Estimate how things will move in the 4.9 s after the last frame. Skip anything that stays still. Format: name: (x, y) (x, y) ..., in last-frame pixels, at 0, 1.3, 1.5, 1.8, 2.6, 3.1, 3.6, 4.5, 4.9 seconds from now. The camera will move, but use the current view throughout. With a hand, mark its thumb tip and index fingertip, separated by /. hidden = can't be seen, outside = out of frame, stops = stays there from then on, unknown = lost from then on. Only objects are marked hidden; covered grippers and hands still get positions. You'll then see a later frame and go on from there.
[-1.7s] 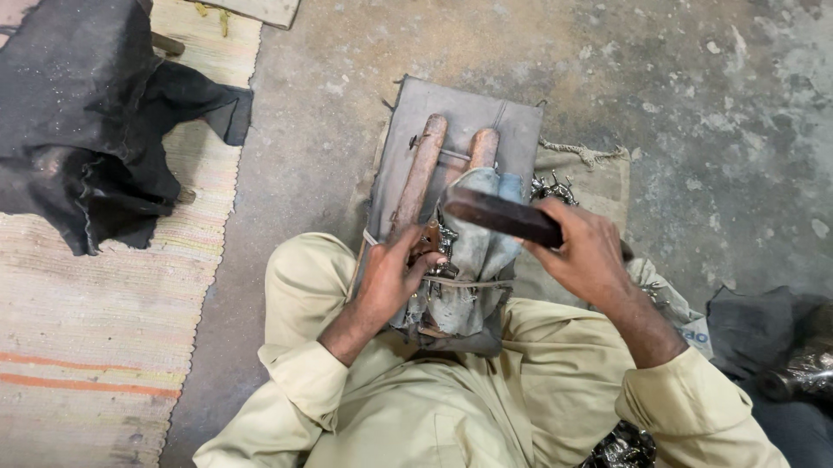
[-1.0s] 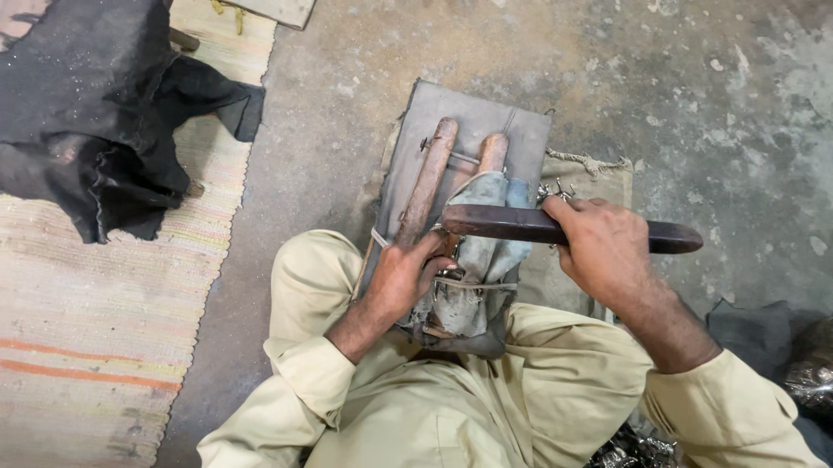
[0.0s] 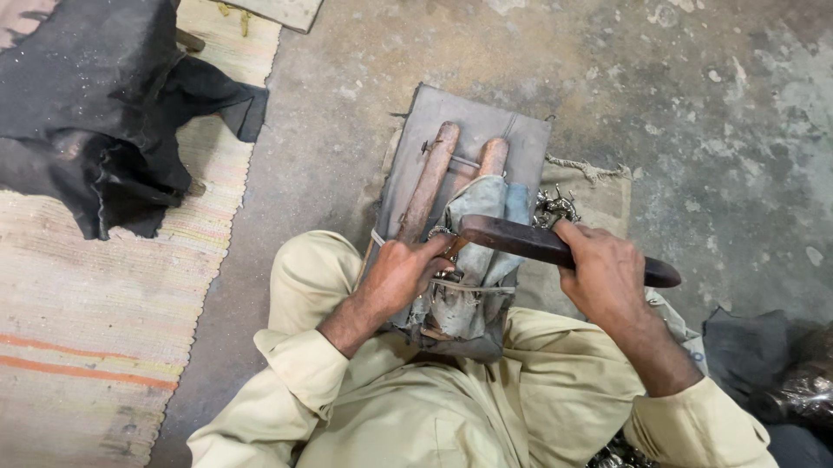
long dark wooden striking stick: (569, 251) (562, 259) (563, 262) (558, 268) hidden hidden hidden hidden hidden
small orange-handled chisel: (452, 250) (449, 250) (450, 253) (451, 247) (389, 204) (361, 184) (347, 226) (380, 301) (405, 289)
silver deer figurine: (446, 274) (446, 274) (446, 274) (446, 274) (446, 274) (446, 274) (446, 274) (461, 268) (465, 272)
grey cord strap: (466, 289) (466, 289) (466, 289) (466, 289) (432, 281) (415, 276) (411, 275) (419, 296) (433, 294)
left hand: (449, 265)/(450, 241) (442, 265)/(448, 245) (442, 267)/(447, 247) (443, 260)/(453, 236) (401, 238)/(396, 220) (373, 172)/(371, 171) (367, 222)/(370, 215) (382, 308)/(394, 283) (416, 300)/(418, 249)
right hand: (564, 259)/(559, 233) (561, 266)/(559, 246) (562, 270)/(559, 246) (551, 277)/(554, 257) (476, 297)/(482, 291) (454, 290)/(467, 287) (471, 283)/(478, 282) (494, 293)/(490, 284) (495, 294)/(497, 278)

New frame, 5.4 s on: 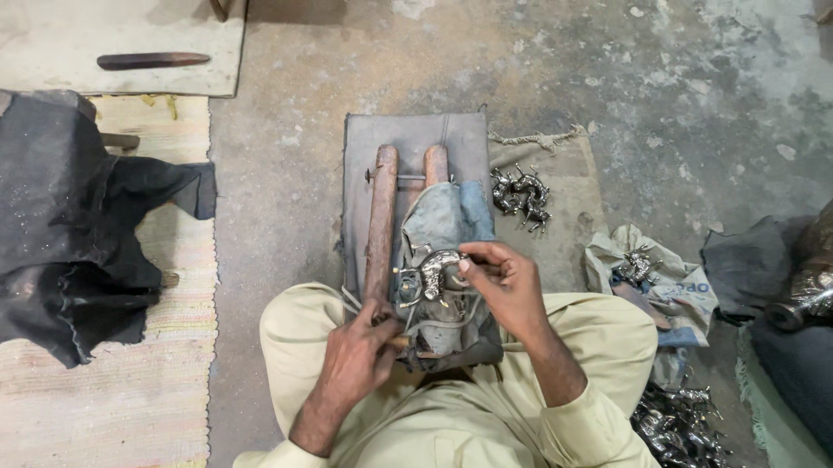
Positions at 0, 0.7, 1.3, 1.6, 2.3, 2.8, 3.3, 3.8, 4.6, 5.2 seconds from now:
small orange-handled chisel: (394, 342) (372, 319) (388, 300) (377, 279) hidden hidden hidden hidden hidden hidden
silver deer figurine: (436, 268) (451, 279) (432, 260) stops
grey cord strap: (406, 312) (409, 299) (421, 281) (422, 269) (404, 274) (404, 274) (402, 272) (435, 278) (405, 275) (409, 274)
left hand: (386, 347)/(395, 327) (377, 324)/(381, 300) (394, 300)/(396, 278) (380, 283)/(384, 262) (367, 269)/(368, 262) (385, 240)/(387, 233) (380, 248)/(388, 255) (403, 219)/(410, 220) (377, 227)/(392, 222) (383, 244)/(383, 234)
right hand: (466, 268)/(462, 252) (481, 264)/(473, 253) (456, 263)/(456, 237) (439, 298)/(465, 247) (441, 292)/(466, 246) (441, 293)/(466, 247) (440, 293)/(466, 246) (435, 283)/(462, 238) (441, 293)/(466, 247) (439, 296)/(464, 248)

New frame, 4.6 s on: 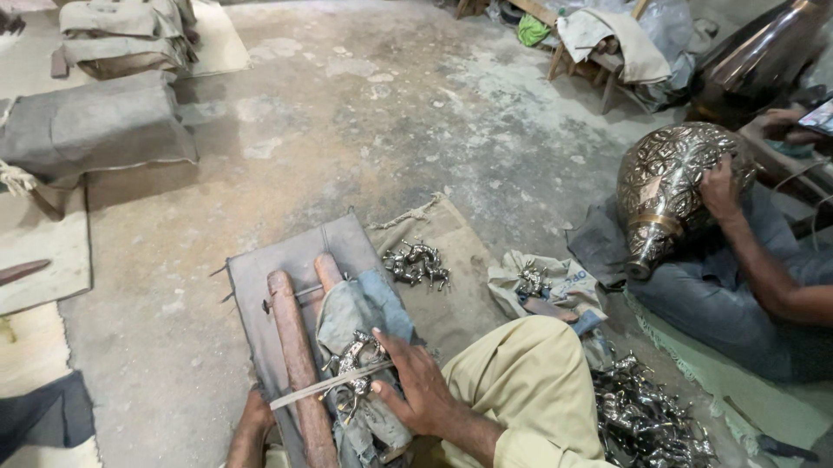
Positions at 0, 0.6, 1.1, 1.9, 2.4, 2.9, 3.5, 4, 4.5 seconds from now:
long dark wooden striking stick: hidden hidden hidden (444, 321) (459, 292) (455, 286) (456, 288) (456, 294) (452, 303)
small orange-handled chisel: hidden hidden (199, 425) (335, 363) (364, 352) (365, 359) (363, 365) (361, 371) (361, 385)
grey cord strap: (332, 382) (336, 378) (385, 370) stops
left hand: (293, 351)/(307, 339) (305, 365)/(303, 355) (216, 419)/(209, 408) (360, 376)/(343, 367) (373, 364)/(355, 345) (374, 372)/(357, 354) (373, 376)/(358, 359) (371, 381)/(357, 363) (371, 389)/(357, 375)
right hand: (377, 383)/(381, 329) (377, 387)/(380, 330) (416, 342)/(407, 313) (429, 305)/(419, 311) (451, 316)/(447, 293) (460, 299)/(436, 280) (463, 303)/(436, 282) (461, 303)/(437, 287) (457, 308)/(431, 297)

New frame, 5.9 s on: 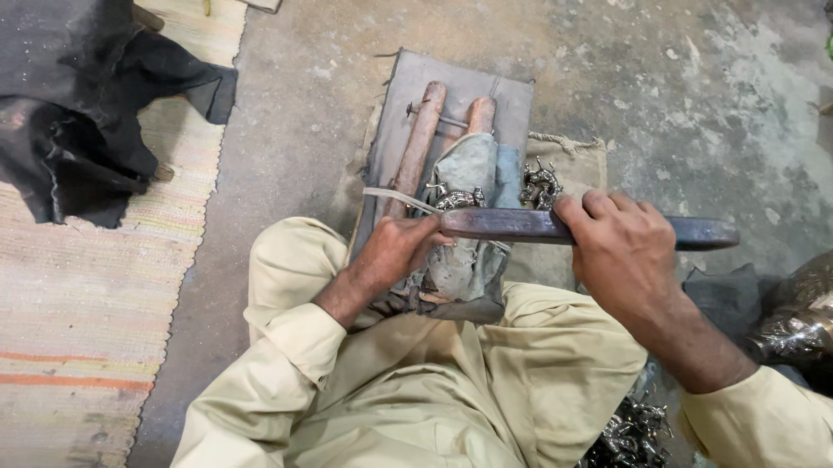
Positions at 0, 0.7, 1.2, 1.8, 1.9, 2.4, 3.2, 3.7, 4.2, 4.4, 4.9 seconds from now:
long dark wooden striking stick: (588, 229) (577, 237) (570, 252) (561, 235) (570, 223) (561, 228) (578, 200) (579, 208) (585, 213) (576, 206) (579, 235)
small orange-handled chisel: hidden hidden (449, 245) (439, 216) (439, 214) (449, 210) (457, 211) (454, 212) (453, 228) (452, 234) (389, 197)
left hand: (439, 239)/(439, 228) (424, 246)/(446, 231) (424, 247)/(446, 235) (436, 233)/(438, 213) (428, 231)/(437, 208) (450, 228)/(443, 212) (445, 231)/(452, 209) (438, 226)/(452, 203) (426, 236)/(443, 224) (426, 242)/(449, 222) (397, 201)/(406, 192)
right hand: (586, 234)/(567, 209) (579, 235)/(580, 212) (579, 256)/(575, 224) (557, 248)/(562, 219) (564, 230)/(580, 204) (563, 243)/(561, 214) (583, 222)/(586, 191) (582, 222)/(579, 189) (586, 233)/(571, 205) (578, 216)/(585, 188) (585, 252)/(591, 229)

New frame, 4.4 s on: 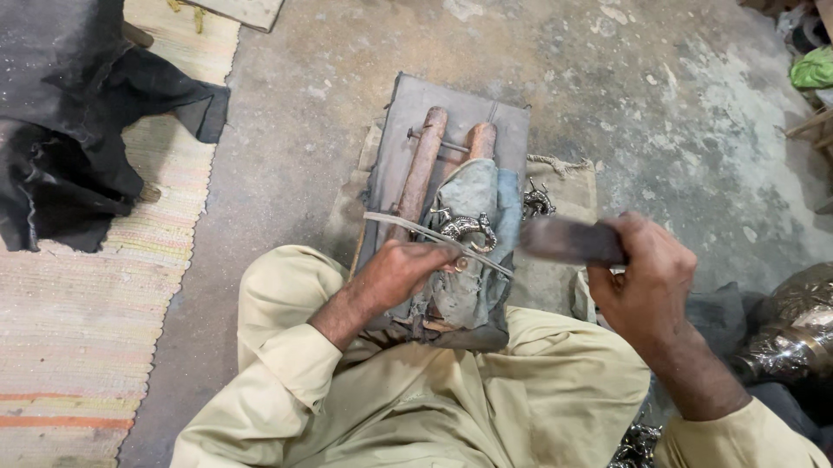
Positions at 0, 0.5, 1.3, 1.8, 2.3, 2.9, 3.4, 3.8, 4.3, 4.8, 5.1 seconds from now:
long dark wooden striking stick: (601, 244) (593, 268) (528, 350) (493, 395) stops
small orange-handled chisel: (458, 261) (394, 224) (337, 186) (417, 238) (420, 283) (430, 304) (387, 309) (381, 271) (386, 274) (387, 259) (379, 252)
silver deer figurine: (465, 227) (465, 227) (465, 227) (465, 227) (447, 236) (432, 236) stops
grey cord strap: (437, 237) (437, 237) (417, 221) (450, 244) (457, 260) (466, 275) (450, 299) (439, 273) (443, 261) stops
left hand: (431, 269)/(456, 249) (402, 228)/(412, 219) (351, 173)/(347, 161) (402, 250)/(425, 224) (417, 278)/(418, 263) (426, 277)/(418, 281) (393, 316)/(398, 278) (373, 280)/(394, 243) (406, 272)/(396, 253) (409, 251)/(396, 246) (395, 257)/(392, 241)
right hand: (591, 247)/(599, 220) (592, 280)/(598, 257) (451, 275)/(465, 255) (452, 276)/(468, 259) (461, 284)/(479, 250) (450, 290)/(466, 275) (449, 297)/(457, 284) (438, 290)/(457, 279) (462, 276)/(465, 258) (456, 274)/(467, 266) (456, 275)/(466, 265)

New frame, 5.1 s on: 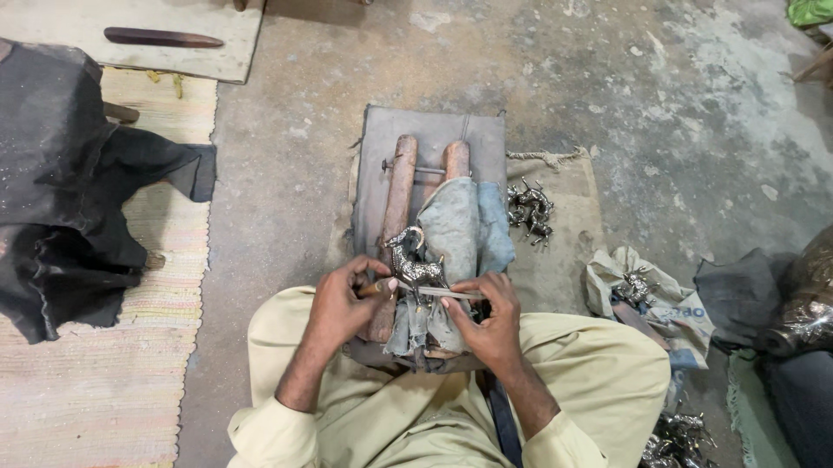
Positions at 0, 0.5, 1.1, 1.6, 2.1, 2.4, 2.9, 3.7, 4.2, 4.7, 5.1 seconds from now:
long dark wooden striking stick: (505, 423) (505, 423) (505, 423) (505, 423) (505, 423) (505, 423) (516, 437) (557, 335) (458, 183) (434, 149) (445, 162)
small orange-handled chisel: (371, 289) (300, 246) hidden hidden (304, 248) (319, 265) (342, 285) (380, 226) (403, 232) (397, 236) (399, 241)
grey cord strap: (427, 290) (395, 283) (407, 286) (409, 287) (412, 284) (421, 288) (440, 287) stops
left hand: (387, 292)/(382, 275) (313, 249)/(309, 241) (380, 223)/(384, 212) (386, 235)/(390, 227) (318, 249)/(319, 236) (329, 268)/(326, 255) (360, 284)/(356, 280) (390, 245)/(387, 223) (404, 249)/(398, 223) (395, 251)/(392, 228) (397, 254)/(391, 232)
right hand: (448, 301)/(457, 290) (451, 301)/(460, 284) (448, 298)/(457, 280) (448, 298)/(457, 280) (454, 298)/(460, 282) (496, 289)/(494, 280) (479, 371)/(499, 341) (548, 322)/(527, 309) (506, 206)/(491, 169) (490, 176)/(472, 150) (504, 183)/(480, 165)

